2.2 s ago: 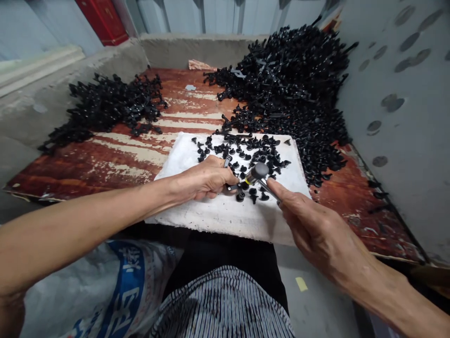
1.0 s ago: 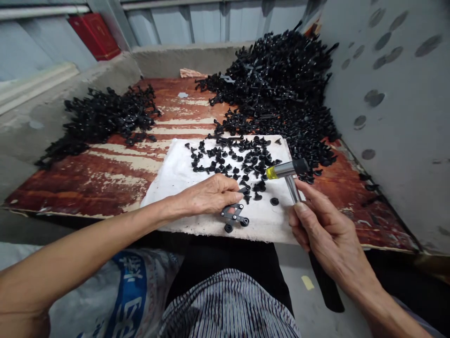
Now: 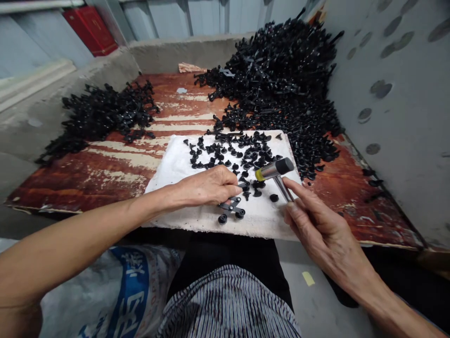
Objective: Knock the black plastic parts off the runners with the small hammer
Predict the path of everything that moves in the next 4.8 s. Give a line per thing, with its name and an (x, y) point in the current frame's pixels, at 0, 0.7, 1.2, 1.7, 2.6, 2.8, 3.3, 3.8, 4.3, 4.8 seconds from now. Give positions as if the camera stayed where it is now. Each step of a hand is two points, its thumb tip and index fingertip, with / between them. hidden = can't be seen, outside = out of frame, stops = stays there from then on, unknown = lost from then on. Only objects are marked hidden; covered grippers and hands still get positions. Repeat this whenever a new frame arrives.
small hammer with yellow tip: (283, 189) (266, 187) (277, 184) (290, 180) (285, 179) (267, 193) (298, 200) (275, 210) (270, 190) (296, 192)
black plastic linkage piece: (231, 205) (231, 205) (232, 206) (230, 205) (233, 207) (243, 225) (249, 215) (226, 213) (226, 205) (230, 204)
left hand: (239, 194)/(227, 202) (237, 193)/(226, 199) (238, 194)/(226, 200) (238, 193)/(226, 200) (245, 197)/(230, 205) (249, 215)/(234, 222) (243, 197)/(234, 201) (235, 206)/(229, 220) (233, 203)/(224, 217) (244, 199)/(232, 204)
right hand: (288, 206)/(279, 181) (293, 214)/(275, 175) unknown

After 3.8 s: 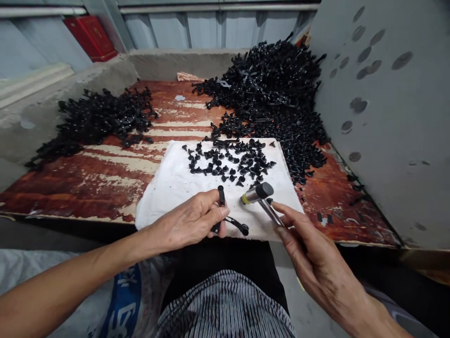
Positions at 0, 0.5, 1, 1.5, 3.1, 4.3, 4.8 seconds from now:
small hammer with yellow tip: (271, 212) (266, 194) (290, 196) (290, 196) (265, 179) (312, 174) (310, 174)
black plastic linkage piece: (225, 216) (225, 208) (229, 207) (231, 207) (230, 205) (136, 105) hidden
left hand: (234, 209)/(228, 223) (232, 206)/(223, 220) (242, 202)/(231, 208) (243, 201)/(231, 208) (237, 201)/(223, 210) (143, 100)/(135, 108) (213, 141)/(217, 147)
right hand: (282, 230)/(269, 210) (280, 210)/(264, 189) (294, 209)/(288, 192) (294, 207)/(287, 190) (292, 212)/(269, 178) (309, 182)/(308, 173) (306, 181)/(305, 179)

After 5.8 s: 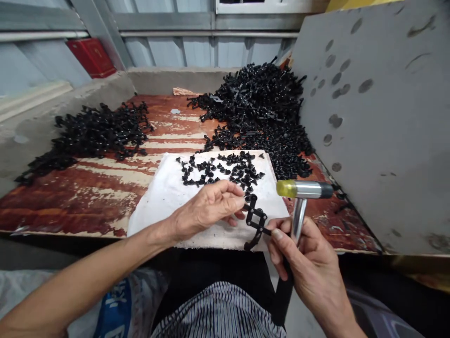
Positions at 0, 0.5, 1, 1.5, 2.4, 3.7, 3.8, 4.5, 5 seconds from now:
small hammer with yellow tip: (298, 219) (270, 236) (264, 222) (254, 212) (255, 210) (247, 202) (246, 198) (241, 189) (224, 193)
black plastic linkage piece: (256, 222) (243, 227) (222, 224) (199, 214) (203, 211) stops
left hand: (251, 203)/(245, 199) (250, 218)/(242, 231) (225, 212)/(223, 221) (212, 197)/(203, 205) (212, 198)/(209, 204) (211, 202)/(206, 207) stops
right hand: (273, 225)/(279, 232) (250, 244)/(252, 255) (269, 244)/(264, 215) (259, 230)/(250, 203) (254, 223)/(251, 208) (257, 224)/(243, 193) (256, 220)/(240, 188) (256, 213)/(235, 182) (254, 214)/(230, 182)

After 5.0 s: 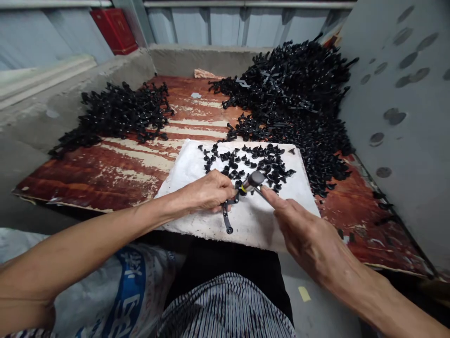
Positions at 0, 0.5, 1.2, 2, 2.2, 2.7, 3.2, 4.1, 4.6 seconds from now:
small hammer with yellow tip: (259, 189) (277, 192) (306, 197) (309, 221) (325, 217) (323, 217) (323, 217) (320, 215) (319, 215)
black plastic linkage piece: (226, 206) (226, 205) (267, 216) (250, 197) (256, 201) stops
left hand: (233, 195)/(230, 203) (232, 195)/(230, 204) (273, 215)/(256, 208) (251, 193)/(244, 191) (256, 197)/(250, 196) (259, 197)/(256, 199) stops

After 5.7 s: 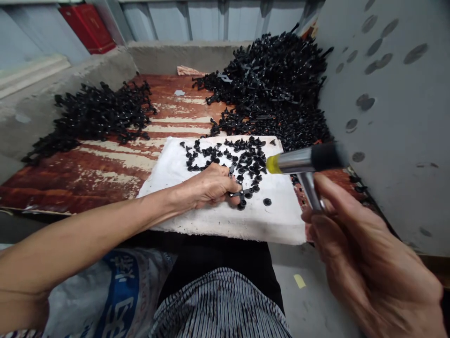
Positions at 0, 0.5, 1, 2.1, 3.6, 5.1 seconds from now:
small hammer with yellow tip: (309, 190) (282, 196) (312, 198) (306, 203) (306, 211) (299, 202)
black plastic linkage piece: (237, 192) (237, 195) (239, 199) (259, 222) (253, 217) (242, 200)
left hand: (237, 189)/(234, 185) (240, 192)/(234, 188) (238, 190)/(234, 190) (261, 215)/(257, 220) (254, 207)/(245, 215) (261, 197)/(247, 201)
right hand: (313, 217)/(314, 172) (298, 226)/(283, 187) (310, 215)/(307, 186) (307, 215)/(302, 192) (312, 231)/(297, 200) (295, 214)/(287, 217)

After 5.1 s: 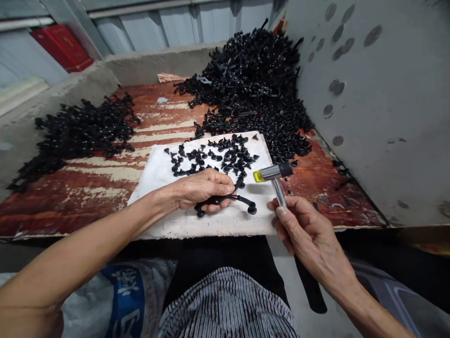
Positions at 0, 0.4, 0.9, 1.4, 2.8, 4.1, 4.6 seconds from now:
small hammer with yellow tip: (280, 192) (280, 192) (275, 188) (285, 164) (292, 173) hidden hidden
bunch of small black plastic caps: (214, 157) (214, 157) (214, 157) (214, 157) (209, 156) (202, 155) (202, 155)
left hand: (242, 193)/(229, 199) (243, 191)/(230, 197) (234, 192)/(228, 201) (233, 196)/(223, 203) (241, 182)/(245, 161) (198, 148)/(210, 145) (213, 114)/(214, 110)
right hand: (276, 205)/(272, 209) (276, 205)/(272, 209) (281, 205)/(270, 184) (297, 192)/(278, 152) (291, 180)/(290, 173) unknown

